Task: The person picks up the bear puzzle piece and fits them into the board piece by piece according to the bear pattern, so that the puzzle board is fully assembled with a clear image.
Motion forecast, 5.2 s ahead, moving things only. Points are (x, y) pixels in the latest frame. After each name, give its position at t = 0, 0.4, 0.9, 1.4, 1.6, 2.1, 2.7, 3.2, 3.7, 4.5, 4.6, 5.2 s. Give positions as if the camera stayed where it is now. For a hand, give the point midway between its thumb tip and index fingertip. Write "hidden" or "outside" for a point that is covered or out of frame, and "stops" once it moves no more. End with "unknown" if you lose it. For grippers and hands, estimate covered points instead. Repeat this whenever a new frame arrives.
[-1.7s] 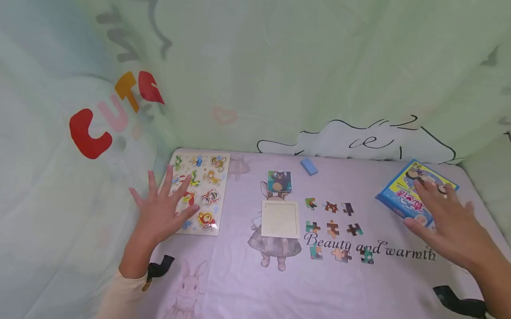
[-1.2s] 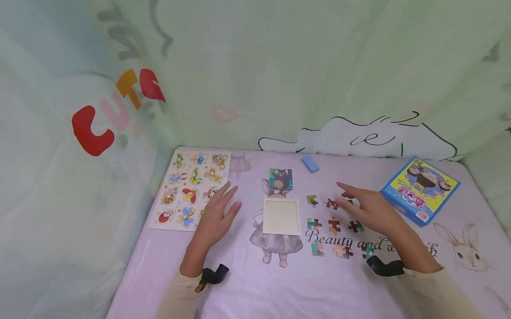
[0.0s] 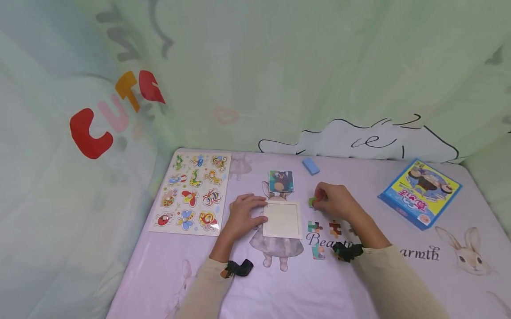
green corner puzzle piece: (312, 202) (297, 206) (276, 209) (271, 208) stops
bear face puzzle piece: (333, 207) (333, 207) (333, 207) (333, 207) (333, 207) (333, 207) (333, 207) (333, 207) (333, 206) (331, 206) (331, 206) (299, 209)
right hand: (326, 201) (311, 203) (292, 205) (287, 205) (287, 204) (286, 206) (288, 210) (295, 207) (344, 203) (346, 205) (346, 205) (312, 206)

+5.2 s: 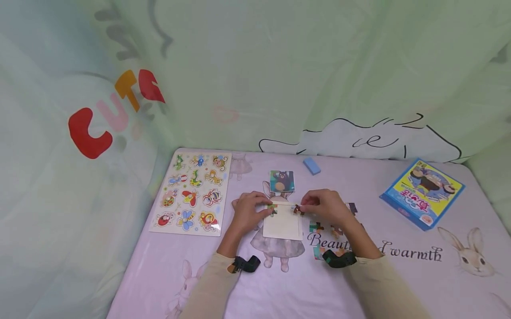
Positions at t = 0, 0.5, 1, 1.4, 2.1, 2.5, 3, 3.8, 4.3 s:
bear face puzzle piece: (299, 209) (282, 209) stops
dark purple corner puzzle piece: (352, 207) (352, 207) (352, 207) (352, 207) (352, 207) (352, 207) (352, 208) (351, 210) (301, 211)
right hand: (313, 207) (296, 204) (295, 205) (296, 204) (300, 208) (301, 209) (337, 201) (357, 206) (314, 205)

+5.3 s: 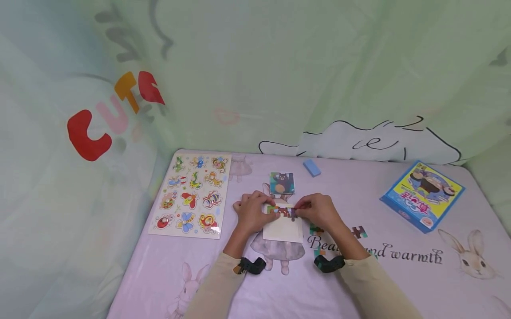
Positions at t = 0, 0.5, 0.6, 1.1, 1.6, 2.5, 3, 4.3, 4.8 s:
left hand: (288, 209) (302, 209) stops

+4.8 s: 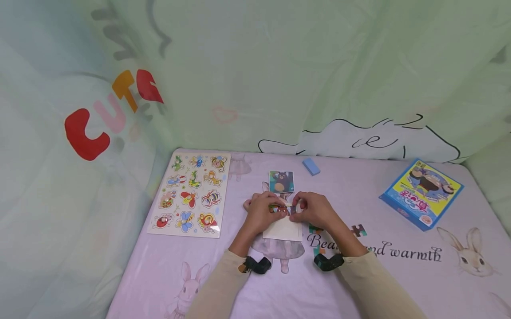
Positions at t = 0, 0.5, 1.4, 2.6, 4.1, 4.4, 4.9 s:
left hand: (297, 208) (297, 209) (298, 207) (299, 208) (287, 209) (282, 210) (282, 210)
right hand: (304, 211) (305, 212) (306, 209) (301, 211) (306, 210) (306, 211) (323, 220)

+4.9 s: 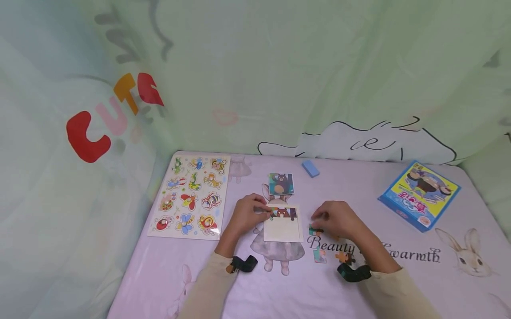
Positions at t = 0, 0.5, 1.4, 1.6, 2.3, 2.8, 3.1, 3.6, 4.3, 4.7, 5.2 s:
teal edge puzzle piece: (315, 230) (315, 229) (307, 224) (299, 223) (278, 219) (273, 220) stops
right hand: (322, 222) (327, 229) (322, 221) (314, 221) (295, 216) (289, 217) stops

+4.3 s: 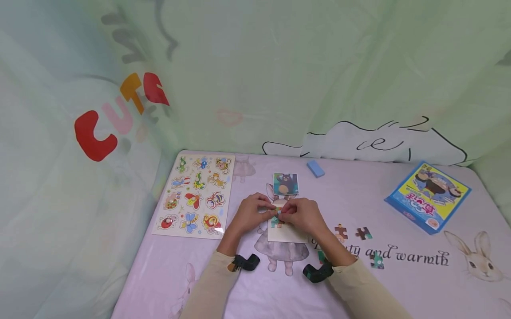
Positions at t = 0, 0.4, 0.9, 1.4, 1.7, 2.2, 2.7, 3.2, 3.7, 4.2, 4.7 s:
right hand: (292, 215) (294, 215) (294, 215) (294, 216) (293, 216) (293, 218) (292, 217) (292, 217) (293, 215) (300, 213) (332, 212)

